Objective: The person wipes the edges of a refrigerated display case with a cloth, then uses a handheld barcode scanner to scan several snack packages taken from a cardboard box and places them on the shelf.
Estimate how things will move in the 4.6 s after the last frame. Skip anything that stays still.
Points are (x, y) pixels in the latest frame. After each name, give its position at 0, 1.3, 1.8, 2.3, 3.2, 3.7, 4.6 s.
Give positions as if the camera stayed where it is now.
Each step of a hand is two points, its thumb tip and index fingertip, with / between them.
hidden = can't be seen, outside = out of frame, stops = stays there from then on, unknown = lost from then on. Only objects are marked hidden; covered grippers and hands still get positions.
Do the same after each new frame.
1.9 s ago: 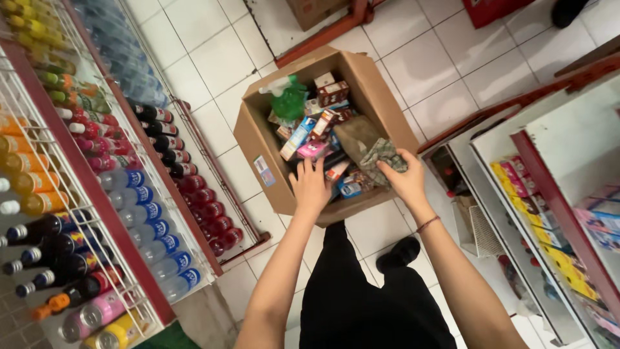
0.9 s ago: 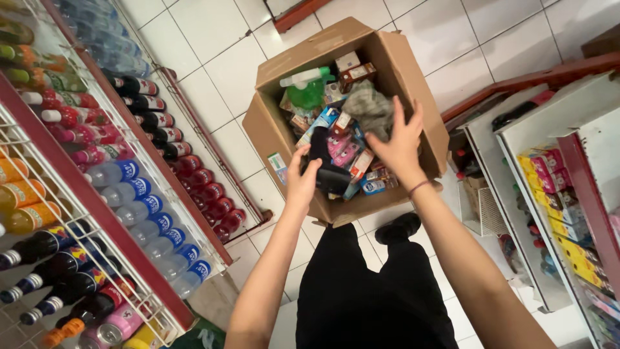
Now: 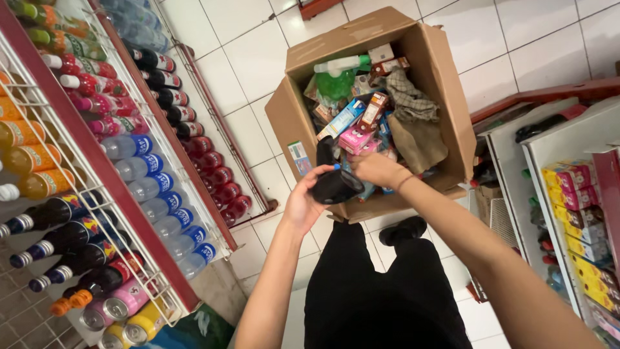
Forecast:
black handheld barcode scanner: (333, 180) (385, 171) (397, 169) (430, 150) (458, 239) (533, 310) outside
blue pudding snack bag: (368, 188) (435, 179) (485, 191) (522, 206) (563, 223) outside outside
left hand: (314, 180)/(330, 166) (394, 230)/(406, 173) (430, 212)/(436, 183) (483, 208)/(486, 180) (493, 278)/(522, 256) outside outside
right hand: (363, 174)/(360, 173) (468, 180)/(476, 163) (546, 217)/(565, 190) (551, 230)/(548, 197) (594, 251)/(595, 233) (589, 292)/(600, 269) outside

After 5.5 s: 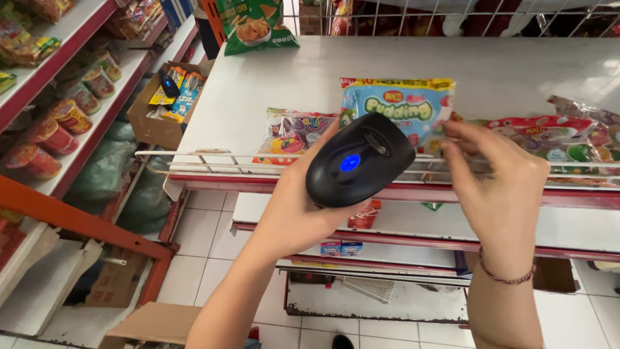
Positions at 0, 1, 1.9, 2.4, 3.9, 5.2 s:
black handheld barcode scanner: (358, 161) outside outside outside outside outside
blue pudding snack bag: hidden hidden hidden outside (179, 328) (364, 279)
left hand: (366, 204)/(343, 118) outside outside outside outside outside/(289, 346)
right hand: (448, 144)/(456, 128) (252, 280)/(248, 270) outside outside (229, 320)/(217, 321) (367, 306)/(381, 281)

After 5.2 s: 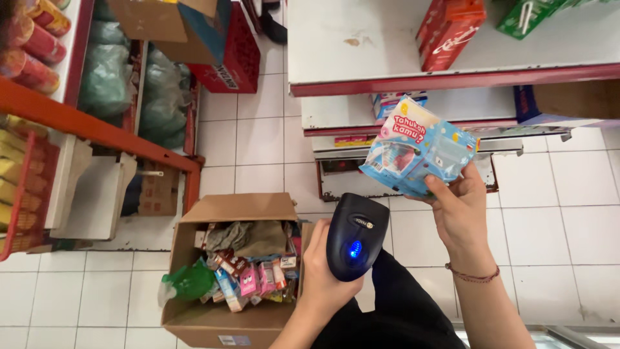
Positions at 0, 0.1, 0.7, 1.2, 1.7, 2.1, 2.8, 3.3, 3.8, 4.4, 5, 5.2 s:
black handheld barcode scanner: (356, 237) (367, 232) (535, 194) outside outside outside (362, 155) (300, 257) (284, 275) (280, 287) (284, 283) (283, 278)
blue pudding snack bag: (419, 150) (428, 145) (553, 100) outside outside outside hidden hidden hidden hidden hidden hidden
yellow jelly snack bag: hidden hidden hidden hidden hidden hidden hidden hidden hidden hidden (296, 255) (306, 243)
left hand: (358, 258)/(350, 228) (371, 253)/(363, 220) (547, 191)/(542, 149) outside outside outside (379, 170)/(363, 153) (315, 258)/(303, 258) (296, 276)/(285, 274) (293, 284)/(283, 286) (300, 283)/(291, 281) (302, 281)/(286, 272)
right hand: (429, 177)/(439, 150) (436, 172)/(450, 143) (575, 171)/(549, 146) outside outside outside (439, 113)/(445, 94) (316, 213)/(314, 205) (309, 253)/(290, 235) (313, 248)/(313, 245) (298, 244)/(295, 246) (312, 234)/(310, 231)

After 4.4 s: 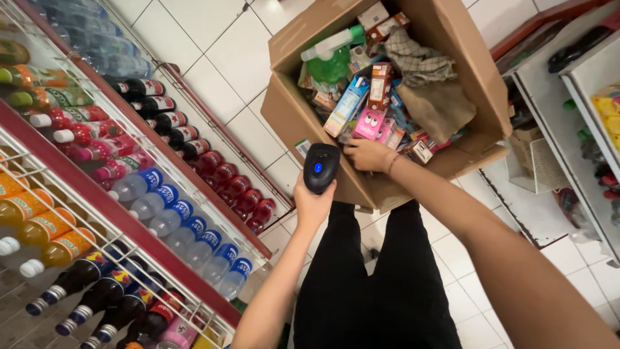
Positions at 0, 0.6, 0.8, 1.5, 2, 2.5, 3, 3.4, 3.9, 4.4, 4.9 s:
black handheld barcode scanner: (321, 168) (327, 169) (338, 167) (464, 246) (509, 333) (476, 272) (478, 288) (480, 298) (492, 303) outside outside
yellow jelly snack bag: hidden (361, 159) (391, 163) (509, 196) (530, 201) (529, 209) (551, 220) (553, 222) (574, 232) outside outside
left hand: (334, 179)/(323, 169) (343, 186)/(334, 174) (353, 190)/(345, 165) (476, 290)/(471, 205) (481, 340)/(534, 303) (457, 299)/(483, 261) (457, 308)/(487, 271) (452, 310)/(481, 281) (461, 318)/(496, 290) outside outside
right hand: (361, 162)/(364, 160) (374, 153)/(371, 151) (405, 163)/(408, 159) (489, 215)/(523, 173) (560, 248)/(510, 195) (492, 234)/(519, 211) (548, 253)/(557, 221) (558, 257)/(554, 223) (581, 261)/(573, 229) outside outside

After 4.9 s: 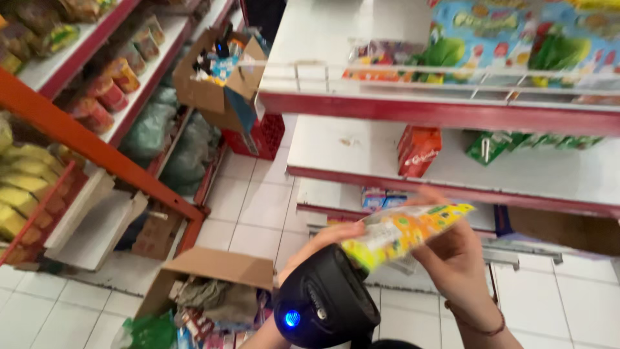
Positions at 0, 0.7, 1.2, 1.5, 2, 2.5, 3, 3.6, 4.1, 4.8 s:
black handheld barcode scanner: (326, 300) (363, 78) (352, 71) (353, 127) (294, 304) (257, 338) (252, 314) (216, 336) (186, 344) (186, 344)
yellow jelly snack bag: (405, 233) (431, 25) (402, 33) (404, 39) hidden hidden hidden hidden hidden hidden
green spray bottle: (148, 333) (148, 333) (148, 333) (148, 333) (148, 333) (148, 333) (148, 333) (134, 327) outside outside
left hand: (358, 275)/(353, 254) (375, 119)/(360, 68) (363, 112)/(351, 84) (364, 162)/(338, 118) (310, 312)/(296, 306) outside/(258, 341) (255, 330)/(254, 314) (182, 321)/(176, 313) outside/(156, 346) (207, 306)/(210, 297)
right hand: (412, 245)/(425, 196) (440, 53)/(464, 34) (422, 62)/(446, 38) (441, 73)/(459, 54) (333, 223)/(334, 214) (288, 319)/(285, 307) (285, 327)/(282, 315) (234, 340)/(230, 325) outside/(174, 342) outside

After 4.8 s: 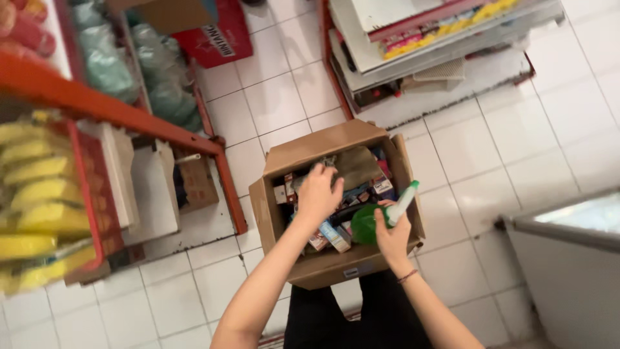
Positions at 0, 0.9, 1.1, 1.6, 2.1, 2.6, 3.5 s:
grey-green checked cloth: (325, 167) (324, 176) (333, 175) (358, 165) (467, 151) (505, 155) (554, 140)
black handheld barcode scanner: (349, 209) (374, 204) (380, 205) (411, 189) (526, 172) (567, 172) outside
green spray bottle: (376, 220) (371, 230) (379, 232) (418, 211) (531, 191) (571, 191) outside
open cardboard box of groceries: (336, 202) (348, 202) (355, 204) (383, 191) (500, 178) (528, 179) (582, 162)
left hand: (341, 180)/(335, 173) (337, 154)/(338, 147) (343, 152)/(343, 147) (362, 142)/(361, 137) (474, 131)/(468, 129) (501, 141)/(498, 137) (546, 123)/(543, 120)
right hand: (378, 210)/(383, 207) (390, 229)/(381, 227) (391, 230)/(384, 229) (416, 210)/(409, 210) (538, 192)/(532, 195) (568, 201)/(563, 203) outside

